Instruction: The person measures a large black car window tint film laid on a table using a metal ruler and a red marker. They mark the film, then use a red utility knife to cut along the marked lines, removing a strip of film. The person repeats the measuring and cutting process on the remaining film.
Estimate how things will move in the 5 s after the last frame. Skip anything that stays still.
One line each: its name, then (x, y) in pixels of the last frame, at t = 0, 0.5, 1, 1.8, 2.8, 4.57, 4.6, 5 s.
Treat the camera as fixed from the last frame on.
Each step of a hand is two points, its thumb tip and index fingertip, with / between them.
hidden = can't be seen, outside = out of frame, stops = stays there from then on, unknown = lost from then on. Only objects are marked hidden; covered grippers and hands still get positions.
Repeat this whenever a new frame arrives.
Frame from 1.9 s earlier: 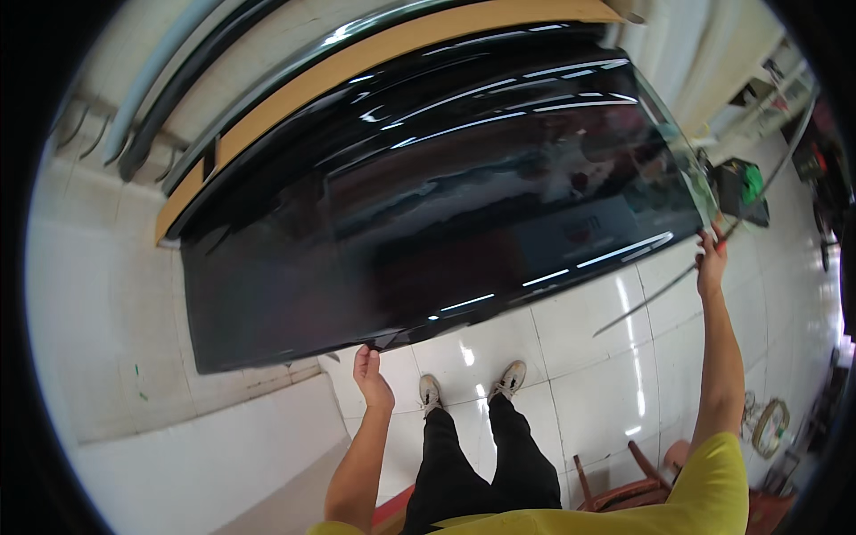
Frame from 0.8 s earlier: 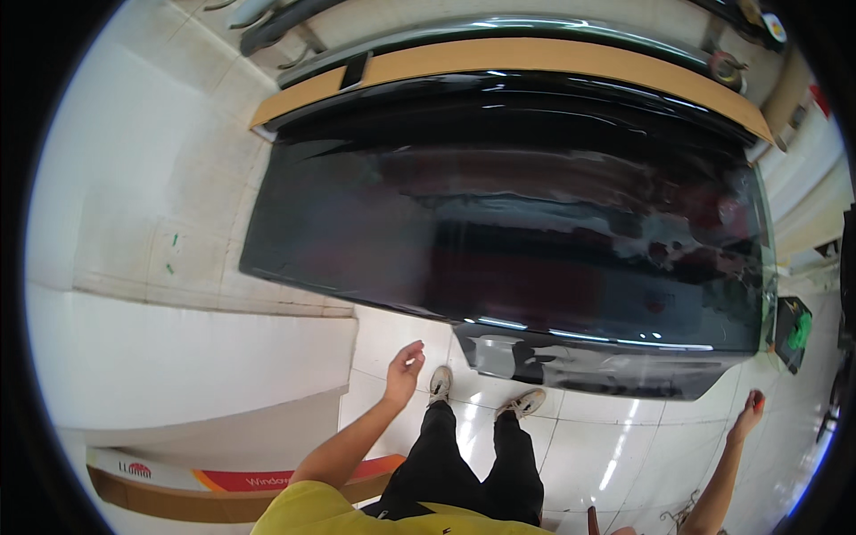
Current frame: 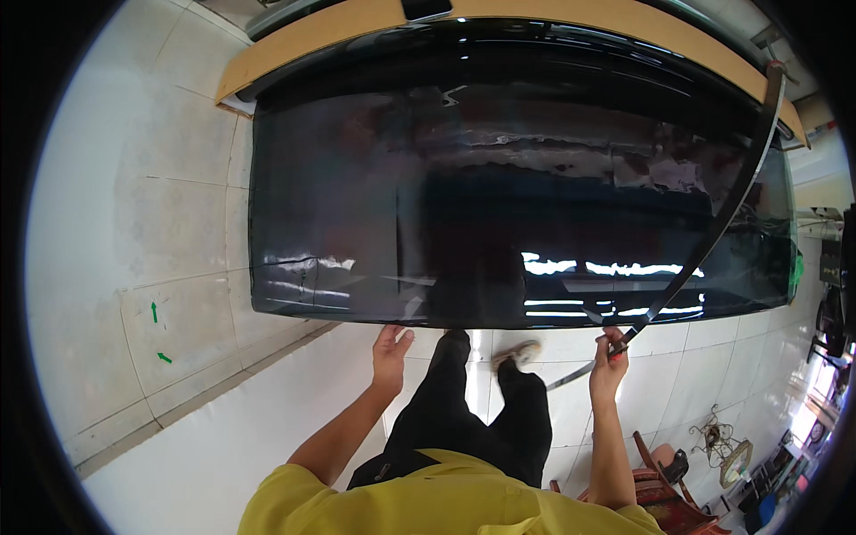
long metal ruler: (712, 238) (734, 269) (709, 275) (642, 345) (507, 243) (578, 235) stops
red utility knife: (618, 349) (629, 353) (624, 352) (618, 364) (540, 399) (578, 411) (578, 411) (569, 420)
black window tint film: (495, 201) (500, 194) (504, 190) (492, 185) (544, 184) stops
left hand: (409, 333)/(407, 320) (408, 337)/(408, 338) (407, 344)/(409, 349) (259, 309)/(254, 306) (451, 355)/(464, 339) (445, 67)/(449, 61) (421, 34)/(422, 33) outside
right hand: (601, 340)/(602, 334) (608, 335)/(614, 335) (604, 344)/(613, 347) (607, 356)/(611, 355) (522, 403)/(546, 379) (574, 399)/(571, 413) (574, 400)/(571, 414) (566, 405)/(561, 421)

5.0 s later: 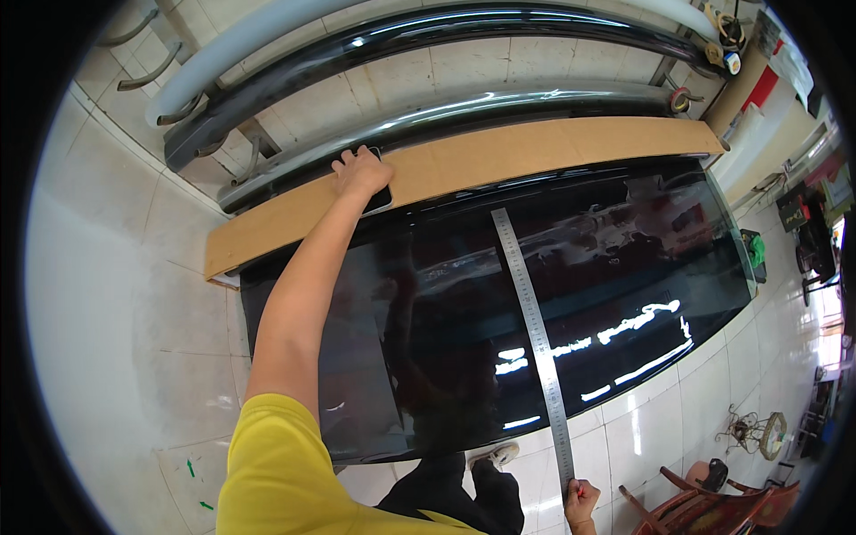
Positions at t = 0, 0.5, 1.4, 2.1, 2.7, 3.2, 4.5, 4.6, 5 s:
long metal ruler: (540, 345) (550, 333) (523, 337) (490, 419) (462, 419) (467, 434) (559, 475) (560, 473) (565, 467)
red utility knife: (579, 491) (584, 489) (572, 471) (562, 426) (520, 395) (560, 494) outside stops
black window tint film: (495, 310) (495, 310) (495, 310) (495, 310) (463, 303) (541, 383) (626, 456) (626, 456) (623, 440)
left hand: (384, 170)/(360, 151) (330, 160)/(310, 150) (512, 300)/(509, 265) (493, 287)/(496, 260) (497, 287)/(496, 258) (492, 276)/(494, 249) (497, 278)/(506, 261) (498, 279)/(507, 263) (505, 288)/(515, 276)
right hand: (572, 481)/(573, 494) (577, 484)/(574, 484) (564, 460)/(562, 471) (554, 428)/(546, 430) (511, 393)/(511, 391) (551, 499)/(549, 497) outside stops

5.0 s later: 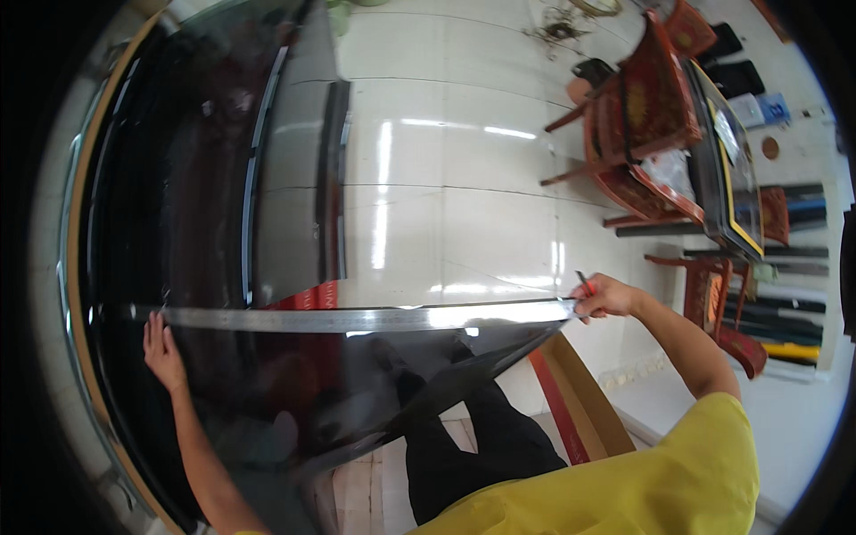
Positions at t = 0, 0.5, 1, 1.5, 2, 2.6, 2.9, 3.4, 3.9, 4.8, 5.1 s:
long metal ruler: (350, 320) (294, 307) (296, 305) (287, 303) (283, 301) (281, 302) (282, 301) (358, 312) (374, 319) stops
black window tint film: (234, 288) (219, 326) (226, 326) (224, 324) (223, 328) (223, 325) (224, 325) (248, 284) (248, 278) stops
right hand: (580, 313)/(572, 312) (589, 296)/(588, 297) (588, 296)/(591, 301) (583, 295)/(590, 298) (583, 294)/(590, 296) (585, 301)/(587, 300) (586, 302)/(589, 301) (573, 314)/(569, 309) stops

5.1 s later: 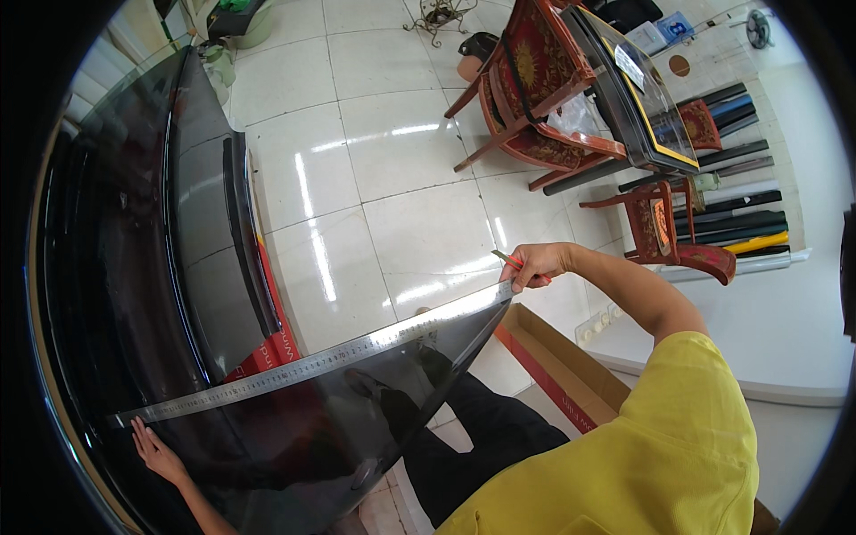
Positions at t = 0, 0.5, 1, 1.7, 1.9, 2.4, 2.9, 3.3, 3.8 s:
long metal ruler: (324, 361) (278, 370) (279, 341) (280, 335) (280, 336) (301, 367) (290, 372) (229, 375) (191, 394)
red utility knife: (511, 261) (523, 244) (534, 240) (536, 239) (530, 241) (509, 260) (509, 260) (507, 250) (310, 317)
black window tint film: (194, 361) (200, 371) (207, 393) (210, 388) (214, 388) (203, 367) (195, 362) (208, 386) (201, 367)
right hand: (518, 293)/(504, 286) (530, 275)/(536, 272) (537, 266)/(534, 262) (544, 267)/(545, 263) (543, 269)/(547, 267) (512, 289)/(508, 289) (516, 289)/(512, 290) (505, 265)/(504, 270) (306, 325)/(302, 320)

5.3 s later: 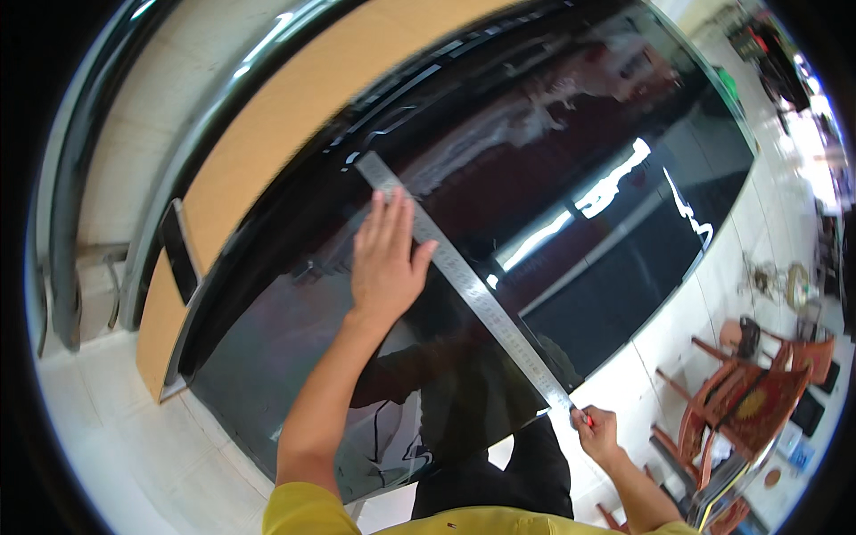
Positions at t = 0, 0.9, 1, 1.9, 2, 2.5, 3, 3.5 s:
long metal ruler: (475, 292) (484, 311) (476, 300) (479, 288) (479, 286) (484, 289) (489, 301) (491, 305)
red utility knife: (586, 419) (586, 418) (588, 417) (596, 418) (594, 416) (595, 415) (634, 360) (405, 156)
left hand: (425, 243)/(405, 199) (416, 238)/(407, 200) (415, 239)/(404, 201) (430, 243)/(409, 200) (431, 243)/(409, 200) (431, 243)/(408, 202) (435, 244)/(410, 201) (448, 253)/(412, 200)
right hand: (572, 412)/(578, 425) (572, 411)/(578, 420) (573, 409)/(579, 421) (579, 407)/(589, 425) (579, 407)/(589, 425) (579, 407)/(590, 424) (614, 358)/(623, 355) (415, 166)/(424, 169)

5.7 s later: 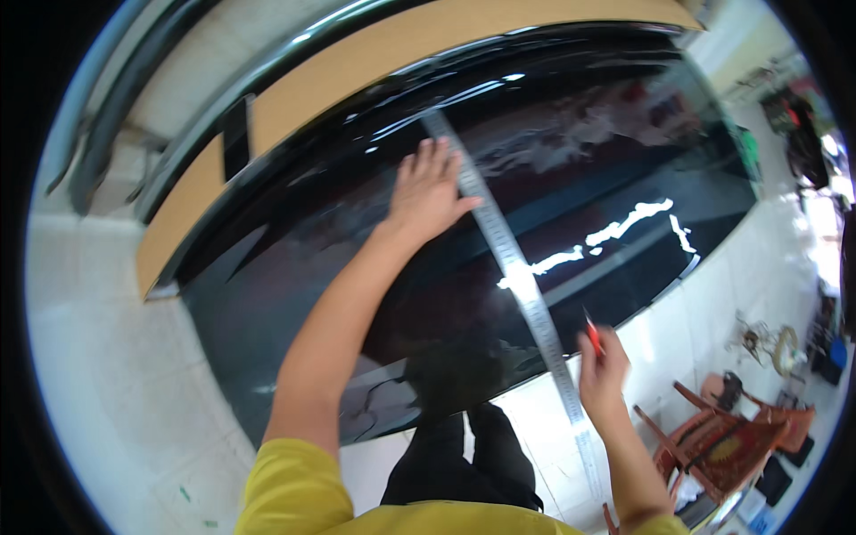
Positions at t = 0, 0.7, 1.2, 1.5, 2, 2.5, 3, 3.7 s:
long metal ruler: (527, 292) (442, 307) (313, 350) (326, 348) (330, 345) (333, 338) stops
red utility knife: (594, 336) (534, 474) (411, 488) (420, 487) (424, 484) (427, 481) stops
left hand: (476, 200)/(455, 150) (396, 247)/(370, 190) (286, 309)/(264, 272) (293, 308)/(274, 271) (295, 306)/(282, 271) stops
right hand: (579, 335)/(583, 333) (519, 466)/(523, 471) (404, 480)/(410, 487) (412, 479)/(417, 485) (416, 475)/(420, 484) (418, 474)/(425, 485) (416, 472)/(421, 483) (423, 469)/(431, 483)

